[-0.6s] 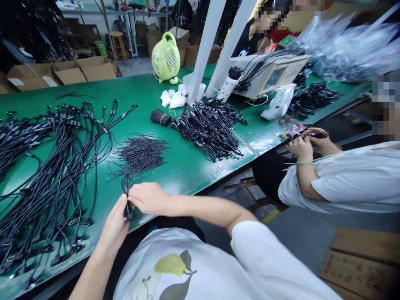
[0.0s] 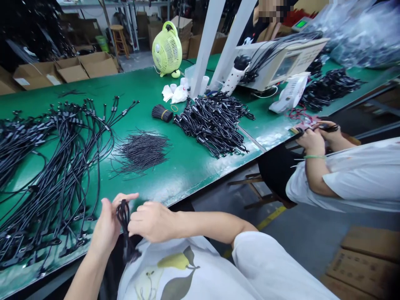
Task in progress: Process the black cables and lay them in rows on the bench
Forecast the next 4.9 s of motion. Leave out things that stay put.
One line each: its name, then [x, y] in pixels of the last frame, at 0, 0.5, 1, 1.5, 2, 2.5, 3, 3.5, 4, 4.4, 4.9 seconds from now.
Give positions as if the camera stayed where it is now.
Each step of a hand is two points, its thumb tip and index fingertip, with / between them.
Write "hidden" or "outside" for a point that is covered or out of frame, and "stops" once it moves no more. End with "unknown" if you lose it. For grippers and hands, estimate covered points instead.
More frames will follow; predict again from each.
black cable: [126, 227] [145, 195] [137, 201] [144, 202] [214, 110] [157, 137] [78, 174] outside [80, 167] [147, 202] [111, 183]
left hand: [109, 198]/[139, 201] [134, 203]/[158, 204] [141, 205]/[148, 193] [151, 202]/[152, 196] [140, 210]/[140, 199] [74, 205]/[69, 195] [77, 187]/[79, 190] outside outside [131, 220]/[143, 221] [94, 194]/[104, 190]
right hand: [130, 230]/[135, 226] [144, 197]/[147, 201] [143, 204]/[147, 208] [151, 207]/[149, 196] [213, 119]/[211, 110] [174, 153]/[172, 154] [96, 174]/[85, 166] [6, 86]/[15, 89] unknown

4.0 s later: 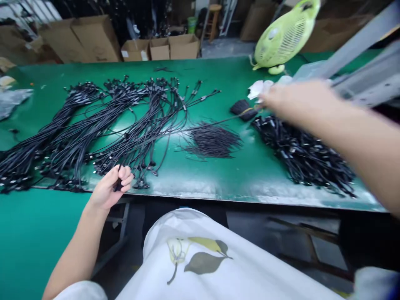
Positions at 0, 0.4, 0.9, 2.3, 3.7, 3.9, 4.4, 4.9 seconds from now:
black cable: [184, 130] [228, 184] [195, 153] [215, 174] [202, 196] [207, 195] [201, 169] [214, 166]
left hand: [123, 167]/[123, 178] [213, 191]/[217, 198] [186, 156]/[189, 156] [213, 179]/[214, 174] [203, 198]/[199, 202] [208, 194]/[204, 202] [204, 176]/[202, 183] [216, 171]/[217, 169]

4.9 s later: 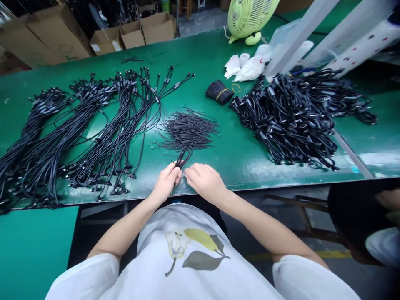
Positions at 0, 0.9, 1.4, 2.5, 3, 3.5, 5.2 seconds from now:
black cable: [181, 162] [188, 176] [180, 169] [190, 174] [185, 172] [204, 169] hidden
black twist tie: [182, 170] hidden hidden [190, 175] [186, 177] hidden hidden
left hand: [183, 167]/[187, 164] [183, 184]/[181, 167] [187, 166]/[191, 157] [192, 181]/[191, 178] [186, 178]/[189, 170] [195, 189]/[199, 177] [78, 218]/[89, 215]
right hand: [186, 176]/[183, 177] [185, 186]/[187, 185] [184, 161]/[184, 159] [195, 170]/[194, 174] [190, 174]/[191, 182] [205, 164]/[199, 163] [100, 120]/[104, 118]

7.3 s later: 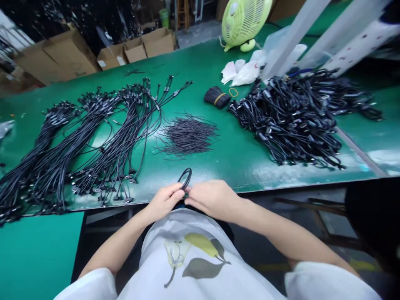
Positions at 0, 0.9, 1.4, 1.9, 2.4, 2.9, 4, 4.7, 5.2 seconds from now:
black cable: [185, 181] [183, 183] [189, 188] [186, 203] [185, 206] [174, 182] [184, 172] [189, 198] [194, 193]
left hand: [185, 188]/[190, 191] [189, 192]/[189, 200] [189, 189]/[191, 199] [190, 201]/[186, 213] [193, 204]/[191, 215] [177, 186]/[177, 195] [178, 182]/[182, 181] [192, 200]/[185, 205] [198, 199]/[196, 199]
right hand: [186, 205]/[193, 203] [188, 166]/[179, 172] [204, 155]/[188, 163] [192, 200]/[191, 196] [191, 207]/[196, 205] [194, 157]/[191, 154] [181, 186]/[177, 184] [183, 209]/[189, 203] [184, 199]/[190, 195]

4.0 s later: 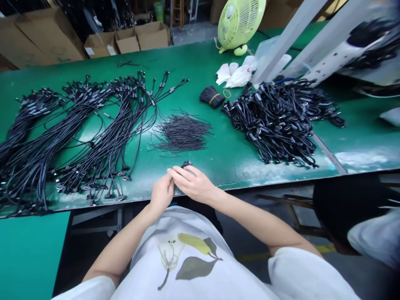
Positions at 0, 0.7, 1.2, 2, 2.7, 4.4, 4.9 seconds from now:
black cable: [181, 169] [187, 194] [191, 190] [183, 167] [180, 183] [179, 190] [273, 133]
left hand: [175, 179]/[179, 178] [190, 196]/[182, 201] [196, 195]/[193, 195] [189, 186]/[189, 190] [181, 181]/[180, 177] [184, 195]/[181, 188] [180, 184]/[181, 170]
right hand: [179, 183]/[174, 180] [181, 205]/[186, 200] [182, 195]/[187, 191] [188, 178]/[191, 178] [184, 189]/[187, 189] [185, 189]/[187, 185] [278, 143]/[272, 139]

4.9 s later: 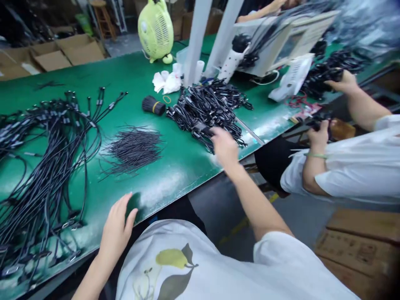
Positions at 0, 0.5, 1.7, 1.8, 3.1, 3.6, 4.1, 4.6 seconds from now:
black cable: hidden hidden [29, 188] [16, 178] [91, 190] [123, 200] [118, 202] [132, 197]
left hand: [140, 209]/[138, 193] [58, 206]/[53, 194] outside/[12, 210] outside [18, 228]/[44, 212] [119, 216]/[126, 217] [106, 207]/[120, 204] [138, 202]/[145, 197]
right hand: [210, 139]/[207, 136] [187, 144]/[179, 140] [41, 175]/[31, 169] [50, 132]/[52, 132] [161, 160]/[158, 160] [125, 198]/[131, 194] [125, 184]/[132, 187] [133, 171]/[126, 174]

